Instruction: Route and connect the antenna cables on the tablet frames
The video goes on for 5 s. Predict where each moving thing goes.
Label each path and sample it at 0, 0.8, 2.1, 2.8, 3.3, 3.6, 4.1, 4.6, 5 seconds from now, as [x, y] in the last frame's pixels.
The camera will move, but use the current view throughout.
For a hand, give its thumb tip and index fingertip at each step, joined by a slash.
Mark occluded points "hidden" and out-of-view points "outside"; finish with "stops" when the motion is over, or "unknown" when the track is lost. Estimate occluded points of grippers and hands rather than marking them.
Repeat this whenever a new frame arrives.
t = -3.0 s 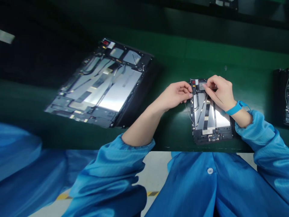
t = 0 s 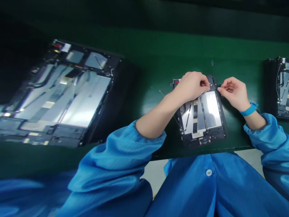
left hand: [207, 88]/[207, 89] [212, 87]/[212, 89] [169, 116]/[174, 113] [181, 123]/[175, 109] [179, 121]/[174, 113] [179, 116]/[171, 113] [177, 112]/[168, 109] [176, 108]/[165, 102] [177, 98]/[163, 94]
right hand: [217, 89]/[223, 87] [212, 81]/[218, 77] [221, 79]/[224, 75] [186, 110]/[186, 115] [180, 102]/[179, 107] [180, 102]/[177, 107] [178, 97]/[175, 100] [178, 93]/[175, 94] [181, 92]/[174, 90]

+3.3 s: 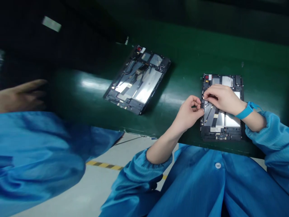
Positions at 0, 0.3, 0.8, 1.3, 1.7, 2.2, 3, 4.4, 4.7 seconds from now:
open black tablet frame with silver panel and cables: [222, 107] [221, 107] [221, 108] [221, 110] [221, 108] [222, 108] [208, 98] [134, 78] [134, 78]
left hand: [203, 113]/[200, 105] [203, 108]/[198, 104] [202, 105]/[196, 101] [202, 101]/[195, 94] [204, 93]/[195, 87] [209, 87]/[201, 87] [191, 93]/[188, 74] [217, 96]/[221, 98] [218, 96]/[222, 98]
right hand: [207, 97]/[204, 101] [206, 97]/[203, 101] [205, 92]/[203, 94] [206, 89]/[204, 89] [209, 88]/[204, 85] [212, 84]/[208, 82] [227, 104]/[235, 85] outside outside

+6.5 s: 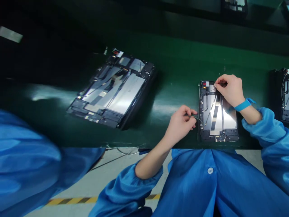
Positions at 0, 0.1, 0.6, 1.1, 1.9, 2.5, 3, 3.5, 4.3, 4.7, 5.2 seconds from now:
left hand: [193, 120]/[188, 115] [189, 111]/[182, 100] [202, 98]/[201, 94] [201, 98]/[199, 94] [201, 95]/[201, 96] [199, 94]/[201, 95] [212, 104]/[211, 99] [214, 106]/[213, 103] [212, 108]/[216, 104] [224, 96]/[224, 95] [226, 93]/[225, 96]
right hand: [217, 85]/[215, 85] [218, 90]/[216, 90] [222, 103]/[216, 99] [222, 105]/[218, 105] [226, 102]/[225, 101] [227, 100]/[227, 99] [230, 98]/[226, 96] [229, 95]/[223, 94] [230, 97]/[234, 93] [230, 97]/[235, 93] [232, 97]/[237, 93]

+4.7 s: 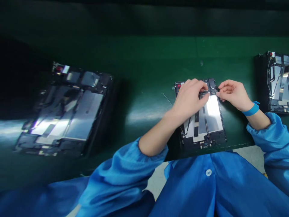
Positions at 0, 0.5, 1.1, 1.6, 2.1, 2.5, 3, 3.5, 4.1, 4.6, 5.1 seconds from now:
left hand: [206, 96]/[207, 94] [208, 92]/[209, 95] [208, 89]/[209, 92] [208, 90]/[208, 93] [165, 92]/[173, 89] [174, 128]/[180, 127] [179, 123]/[171, 102] [184, 124]/[180, 110] [183, 120]/[178, 111] [181, 114]/[174, 110] [179, 106]/[169, 100]
right hand: [212, 96]/[219, 90] [214, 96]/[221, 90] [211, 92]/[216, 83] [212, 94]/[214, 85] [219, 83]/[223, 78] [184, 130]/[183, 132] [193, 120]/[188, 123] [184, 110]/[182, 113] [183, 107]/[180, 111] [183, 101]/[178, 104] [183, 95]/[179, 94]

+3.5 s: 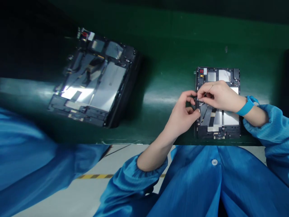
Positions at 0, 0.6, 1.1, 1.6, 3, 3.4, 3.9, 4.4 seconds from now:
open black tablet frame with silver panel and cables: [218, 104] [217, 105] [217, 105] [218, 106] [202, 99] [65, 71] [69, 78] [69, 78]
left hand: [199, 112]/[197, 97] [198, 108]/[195, 98] [197, 101]/[192, 96] [196, 93]/[189, 85] [187, 93]/[184, 74] [28, 38]/[45, 39] [234, 106]/[237, 96] [283, 117]/[277, 95]
right hand: [201, 98]/[199, 101] [201, 95]/[197, 98] [201, 89]/[196, 91] [202, 82]/[198, 81] [215, 111]/[222, 86] [213, 105]/[211, 95] [287, 85]/outside outside

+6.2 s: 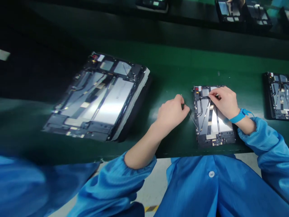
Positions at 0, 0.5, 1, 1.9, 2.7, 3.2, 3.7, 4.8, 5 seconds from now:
left hand: [186, 107]/[186, 107] [196, 104]/[194, 100] [196, 103]/[194, 100] [194, 95]/[194, 100] [209, 103]/[212, 102] [219, 97]/[219, 99] [221, 94]/[221, 97] [208, 92]/[211, 86] [184, 115]/[188, 112]
right hand: [211, 94]/[208, 97] [208, 91]/[206, 95] [210, 94]/[207, 98] [217, 100]/[215, 100] [225, 99]/[226, 96] [226, 98]/[229, 95] [222, 96]/[226, 91] [224, 95]/[227, 90] [228, 91]/[229, 87]

